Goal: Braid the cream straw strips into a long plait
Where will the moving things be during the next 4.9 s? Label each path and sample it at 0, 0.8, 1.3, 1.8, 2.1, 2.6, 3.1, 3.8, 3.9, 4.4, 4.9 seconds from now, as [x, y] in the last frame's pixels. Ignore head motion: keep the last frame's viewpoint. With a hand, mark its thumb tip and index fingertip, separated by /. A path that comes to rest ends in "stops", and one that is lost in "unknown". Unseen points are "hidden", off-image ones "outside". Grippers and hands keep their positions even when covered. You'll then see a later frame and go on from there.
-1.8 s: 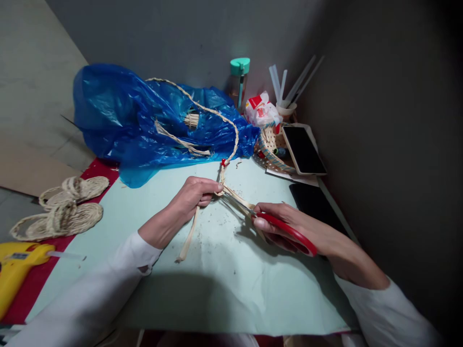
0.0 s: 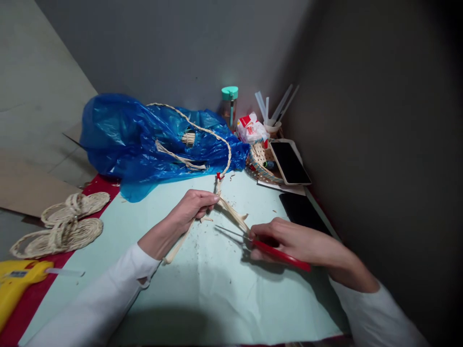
red-handled scissors: [266, 249] [272, 203] stops
left hand: [221, 198]/[217, 207] [220, 201]/[219, 207] [221, 202]/[221, 206] [222, 204]/[218, 215] [220, 207]/[219, 217] [219, 203]/[219, 210] [220, 205]/[219, 215] [219, 208]/[218, 202] [218, 208]/[219, 202] [218, 209]/[220, 218] [226, 224]/[229, 229]
right hand: [252, 252]/[260, 254] [227, 211]/[228, 209] [224, 207]/[223, 205] [230, 204]/[231, 217] [220, 215]/[217, 218] [216, 217]/[215, 216] [213, 201]/[214, 210] [224, 204]/[220, 211] [222, 203]/[220, 212] [222, 204]/[221, 211] [223, 202]/[225, 207]

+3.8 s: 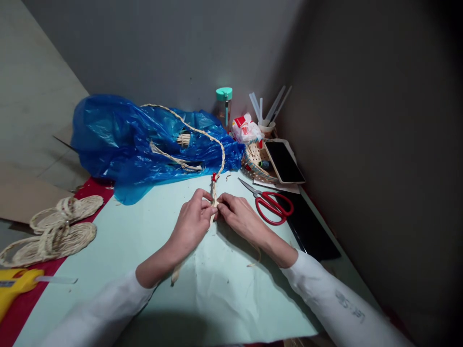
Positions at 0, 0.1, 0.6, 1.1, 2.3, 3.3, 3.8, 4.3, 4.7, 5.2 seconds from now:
left hand: [215, 208]/[214, 202] [214, 209]/[216, 202] [214, 209]/[217, 218] [223, 225]/[225, 230] [217, 205]/[219, 216] [218, 207]/[212, 197] [220, 223]/[223, 226] [220, 200]/[220, 205] [222, 208]/[218, 208] [216, 208]/[213, 217]
right hand: [220, 204]/[217, 211] [218, 203]/[216, 212] [219, 205]/[217, 212] [219, 203]/[221, 207] [222, 216]/[219, 216] [214, 202]/[221, 216] [216, 204]/[213, 215] [218, 205]/[214, 220] [219, 212]/[217, 211] [219, 209]/[220, 214]

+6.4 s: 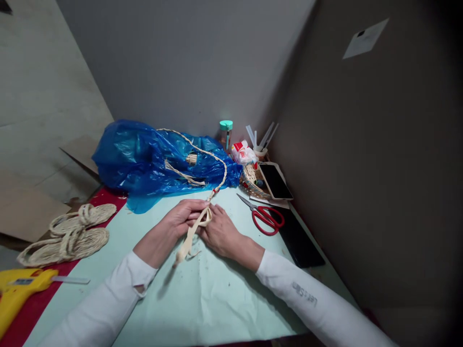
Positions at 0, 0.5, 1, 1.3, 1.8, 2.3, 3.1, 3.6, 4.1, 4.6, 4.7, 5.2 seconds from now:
long cream straw plait: [225, 168] [224, 168] [226, 169] [228, 169] [226, 167] [222, 166] [220, 165] [219, 165] [209, 181] [210, 168] stops
right hand: [196, 227]/[194, 217] outside outside [272, 205]/[260, 196] [285, 184]/[282, 185] [282, 178]/[279, 181] [228, 159]/[227, 162] [234, 173]/[225, 171] [200, 167]/[191, 169] [203, 155]/[202, 155] [205, 155]/[206, 157] [205, 152]/[204, 151]

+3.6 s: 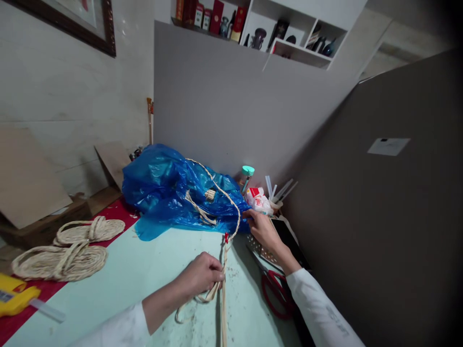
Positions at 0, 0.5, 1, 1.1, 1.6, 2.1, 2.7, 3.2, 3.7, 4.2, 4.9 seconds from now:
long cream straw plait: [238, 211] [223, 223] [227, 210] [229, 209] [227, 209] [231, 210] [228, 209] [226, 210] [227, 209] [226, 209] [233, 216]
wide cream straw strip: hidden hidden hidden hidden hidden hidden hidden [219, 173] [260, 161] [223, 179] [260, 255]
thin cream straw strip: hidden hidden hidden hidden hidden hidden hidden hidden [268, 146] [215, 169] [264, 228]
right hand: [250, 222]/[241, 217] [218, 206]/[209, 205] [222, 193]/[220, 192] [223, 193]/[223, 195] [224, 191]/[223, 189] [222, 191]/[222, 194] [222, 189]/[221, 189] [218, 173]/[213, 172] [253, 155]/[246, 156] [219, 186]/[221, 187] [260, 241]/[247, 242]

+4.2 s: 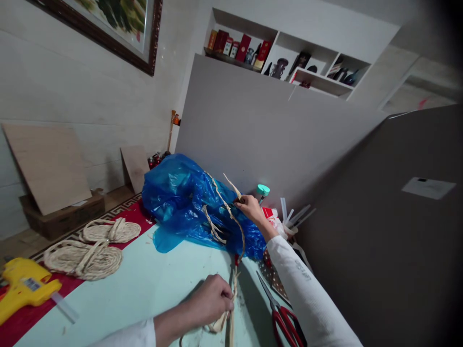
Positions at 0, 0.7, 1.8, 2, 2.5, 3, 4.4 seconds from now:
long cream straw plait: [240, 228] [247, 237] [254, 250] stops
wide cream straw strip: [238, 196] [277, 288] [246, 311] [245, 310] [248, 311] [246, 312] [246, 335]
thin cream straw strip: [231, 185] [278, 252] [244, 274] [241, 273] [252, 279] [250, 278] [234, 306]
left hand: [228, 309]/[224, 311] [237, 304]/[231, 311] [246, 315]/[243, 315] [246, 315]/[241, 316] [249, 316]/[244, 312] [251, 317]/[241, 313] [245, 324]/[241, 324]
right hand: [233, 202]/[235, 203] [278, 272]/[262, 270] [249, 304]/[254, 316] [248, 307]/[254, 311] [255, 312]/[256, 322] [252, 311]/[252, 320] [245, 324]/[246, 326]

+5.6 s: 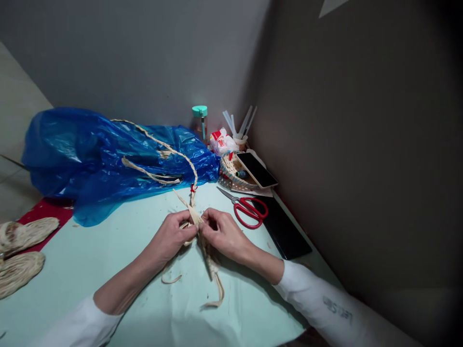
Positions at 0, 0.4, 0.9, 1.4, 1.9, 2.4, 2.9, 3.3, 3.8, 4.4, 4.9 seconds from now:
wide cream straw strip: [203, 238] [206, 239] [203, 239] [198, 228] [218, 226] [204, 212] [202, 215] [201, 221] [201, 221] [245, 251] [171, 283]
thin cream straw strip: [197, 219] [217, 213] [304, 164] [260, 198] stops
left hand: [200, 229]/[208, 223] [202, 229]/[202, 231] [202, 231]/[200, 233] [199, 227]/[200, 229] [194, 216]/[191, 203] [197, 219]/[199, 215] [196, 217]/[199, 218] [197, 213]/[195, 219] [198, 216]/[198, 221] [198, 218]/[200, 222] [197, 219]/[197, 217]
right hand: [201, 226]/[204, 231] [215, 209]/[221, 217] [311, 174]/[309, 174] [191, 204]/[192, 210] [204, 208]/[205, 220] [207, 214]/[208, 227] [208, 219]/[207, 231] [202, 224]/[205, 237] [204, 225]/[206, 237] [204, 239]/[193, 231] [196, 221]/[193, 227]

